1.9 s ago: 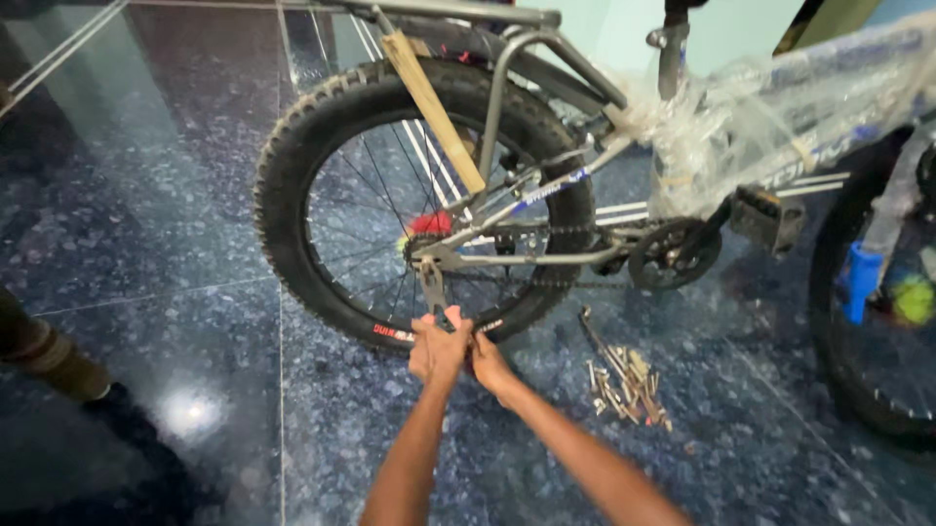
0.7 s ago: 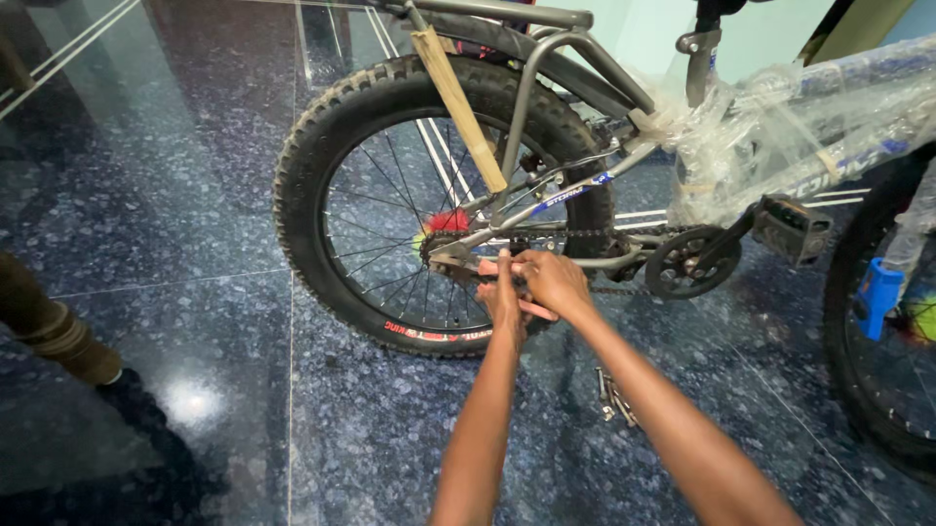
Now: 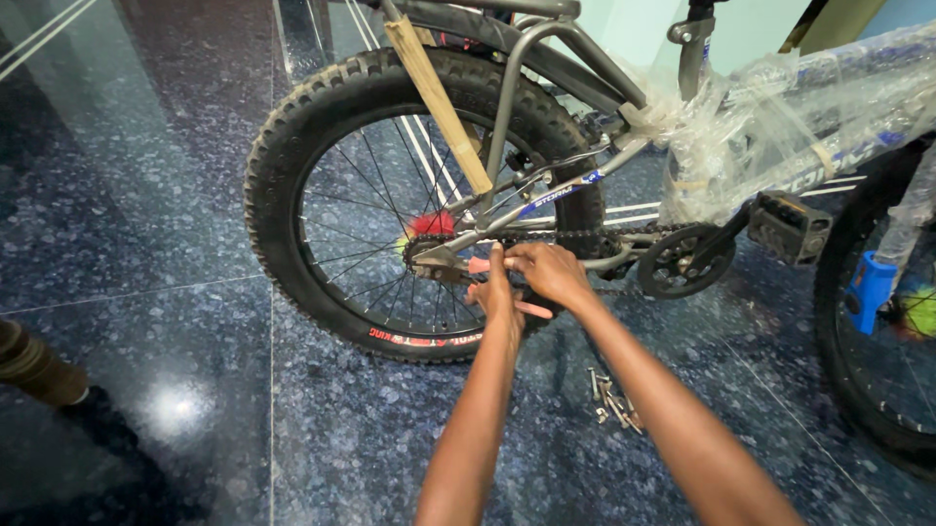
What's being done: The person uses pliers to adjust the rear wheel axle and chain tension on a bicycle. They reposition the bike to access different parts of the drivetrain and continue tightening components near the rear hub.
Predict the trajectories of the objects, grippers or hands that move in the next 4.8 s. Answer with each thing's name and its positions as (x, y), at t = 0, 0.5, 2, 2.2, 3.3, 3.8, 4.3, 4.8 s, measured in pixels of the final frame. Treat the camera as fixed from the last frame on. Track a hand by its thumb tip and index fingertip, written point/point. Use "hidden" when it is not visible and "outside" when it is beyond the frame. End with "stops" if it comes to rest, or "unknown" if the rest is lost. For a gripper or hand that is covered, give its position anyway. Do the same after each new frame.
pliers with pink handles: (480, 275) (468, 273) (464, 284) (462, 282) (454, 292) (450, 291) (446, 295) (431, 292)
left hand: (499, 247)/(471, 299) (492, 252)/(465, 293) (492, 267)/(452, 304) (492, 264)/(456, 298) (483, 304)/(436, 300) (483, 282)/(434, 303) (477, 278)/(432, 305) (466, 293)/(413, 304)
right hand: (509, 262)/(510, 255) (501, 267)/(500, 257) (497, 282)/(501, 280) (498, 283)/(499, 280) (485, 320)/(473, 326) (480, 319)/(487, 293) (488, 309)/(485, 291) (473, 321)/(469, 313)

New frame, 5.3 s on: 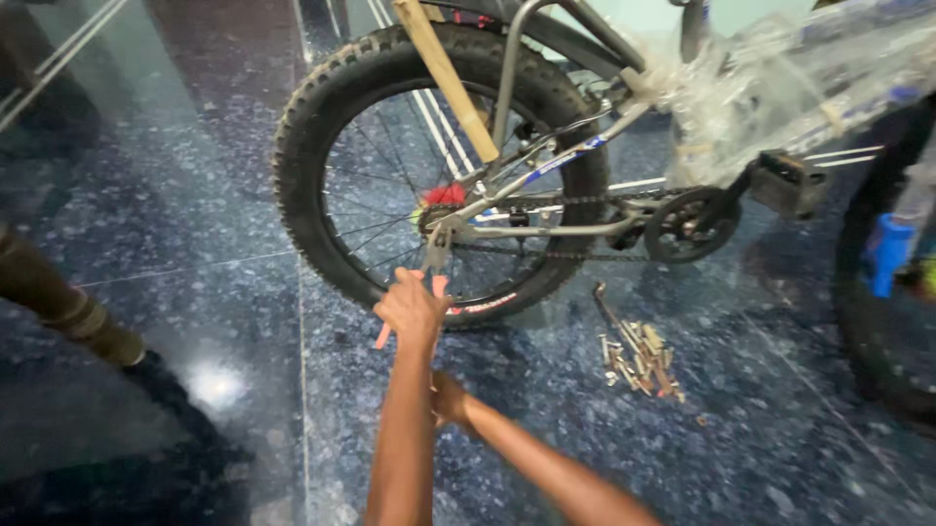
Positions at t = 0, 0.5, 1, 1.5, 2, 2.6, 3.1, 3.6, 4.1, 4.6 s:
pliers with pink handles: (430, 281) (448, 298) (456, 326) (573, 291) (560, 243) (556, 239) (559, 240) (580, 236) (632, 248) (627, 253)
left hand: (451, 291)/(412, 278) (448, 304)/(428, 307) (458, 337)/(446, 325) (573, 301)/(555, 296) (556, 245)/(553, 261) (555, 239)/(549, 252) (560, 246)/(545, 269) (580, 241)/(573, 258) (633, 269)/(626, 276) (605, 287)/(600, 284)
right hand: (412, 381)/(403, 374) (499, 376)/(493, 375) (497, 386)/(493, 382) (555, 339)/(563, 326) (585, 282)/(592, 282) (591, 272)/(593, 277) (599, 270)/(592, 276) (611, 261)/(621, 276) (666, 268)/(680, 277) (658, 271)/(662, 280)

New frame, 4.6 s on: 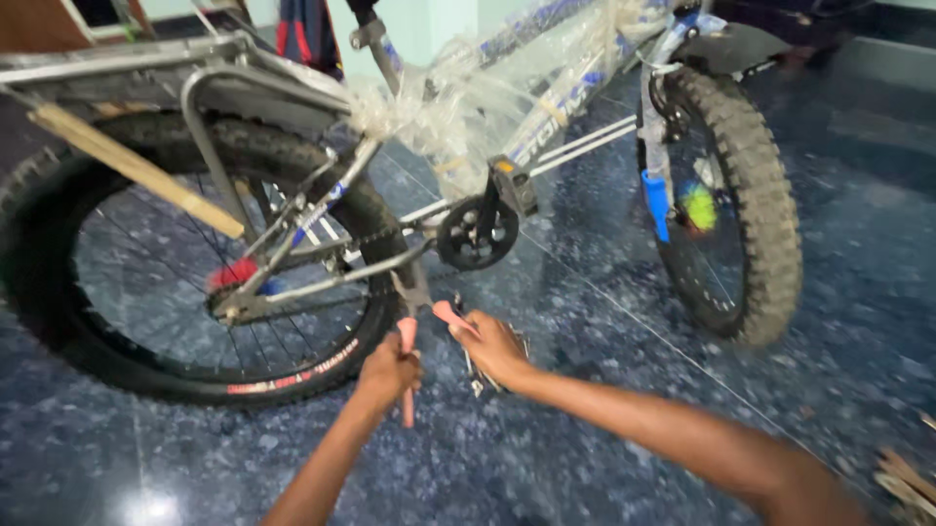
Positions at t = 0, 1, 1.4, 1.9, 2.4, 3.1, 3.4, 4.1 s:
pliers with pink handles: (424, 314) (558, 266) (541, 274) (541, 282) (555, 296) (567, 291) (562, 291) (539, 289)
left hand: (413, 356)/(411, 353) (615, 287)/(596, 288) (577, 313)/(551, 306) (539, 295)/(536, 307) (459, 282)/(450, 261) (508, 221)/(508, 215) (521, 227)/(517, 218) (478, 237)/(486, 194)
right hand: (453, 329)/(465, 332) (563, 299)/(539, 304) (532, 319)/(533, 284) (565, 259)/(525, 273) (549, 284)/(539, 300) (550, 297)/(547, 302) (551, 297)/(544, 302) (524, 292)/(525, 293)

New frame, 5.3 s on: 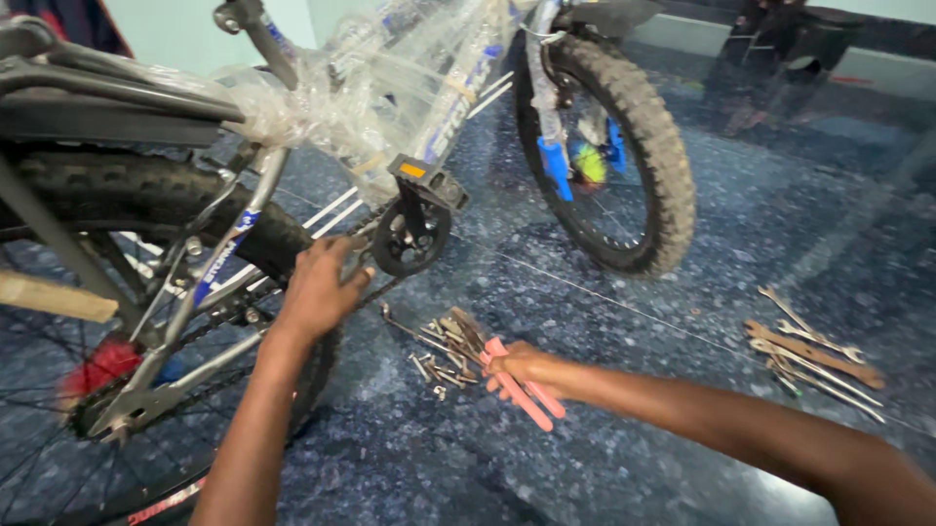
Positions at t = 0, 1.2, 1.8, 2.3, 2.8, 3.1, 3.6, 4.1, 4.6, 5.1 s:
pliers with pink handles: (502, 365) (590, 301) (602, 421) (481, 357) (389, 354) (290, 321) (260, 265) (241, 283) (234, 275) (229, 273)
left hand: (368, 276)/(359, 240) (507, 176)/(475, 134) (453, 166)/(412, 142) (365, 153)/(318, 112) (157, 243)/(132, 194) (172, 257)/(162, 256) (237, 276)/(276, 298) (231, 288)/(272, 302) (225, 288)/(254, 292) (219, 279)/(263, 292)
right hand: (486, 366)/(486, 374) (574, 296)/(564, 297) (605, 409)/(577, 386) (474, 346)/(465, 349) (368, 346)/(369, 349) (260, 308)/(277, 329) (242, 277)/(260, 283) (240, 283)/(257, 294) (237, 270)/(273, 269) (234, 264)/(263, 267)

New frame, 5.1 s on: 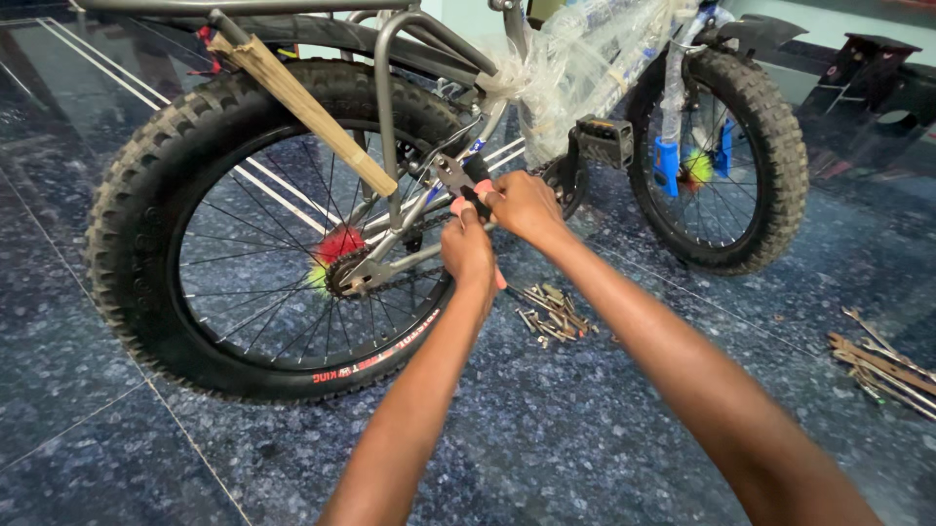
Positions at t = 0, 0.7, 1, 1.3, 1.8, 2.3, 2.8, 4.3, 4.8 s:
left hand: (467, 204)/(484, 223) (461, 197)/(479, 203) (479, 190)/(487, 198) (494, 190)/(488, 197) (493, 206)/(491, 204) (467, 192)/(482, 188) (465, 190)/(477, 180) (481, 214)/(481, 193) (477, 202)/(484, 191)
right hand: (483, 194)/(494, 203) (478, 228)/(483, 201) (493, 263)/(492, 222) (492, 256)/(494, 226) (525, 225)/(510, 230) (504, 222)/(500, 207) (509, 213)/(509, 205) (482, 262)/(489, 220) (498, 238)/(494, 211)

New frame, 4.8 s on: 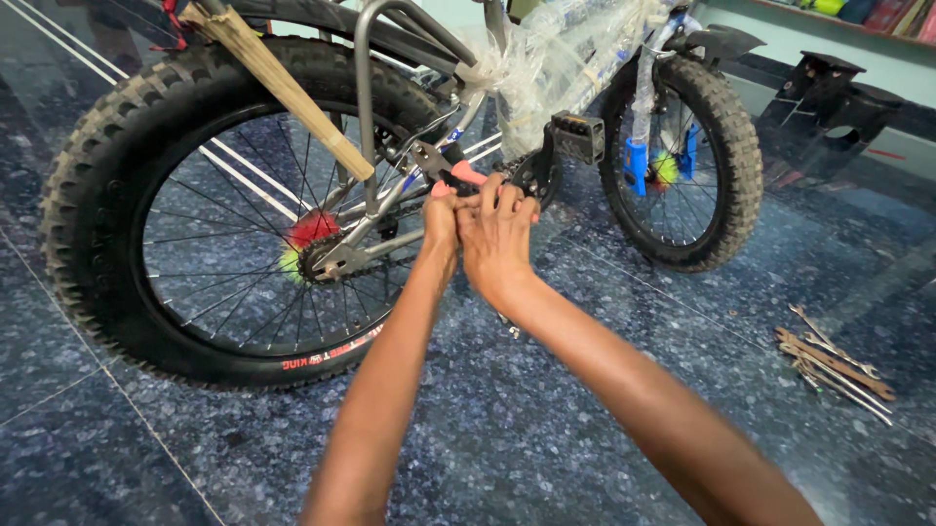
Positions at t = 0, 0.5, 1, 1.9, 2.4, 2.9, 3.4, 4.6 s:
left hand: (455, 194)/(462, 184) (457, 185)/(474, 192) (460, 194)/(469, 196) (417, 183)/(435, 204) (442, 168)/(460, 186) (452, 169)/(464, 181) (443, 181)/(454, 182) (445, 174)/(448, 190)
right hand: (476, 230)/(473, 203) (475, 243)/(477, 200) (475, 230)/(484, 208) (453, 247)/(463, 225) (476, 243)/(471, 213) (469, 238)/(472, 198) (465, 234)/(472, 205) (471, 209)/(483, 193)

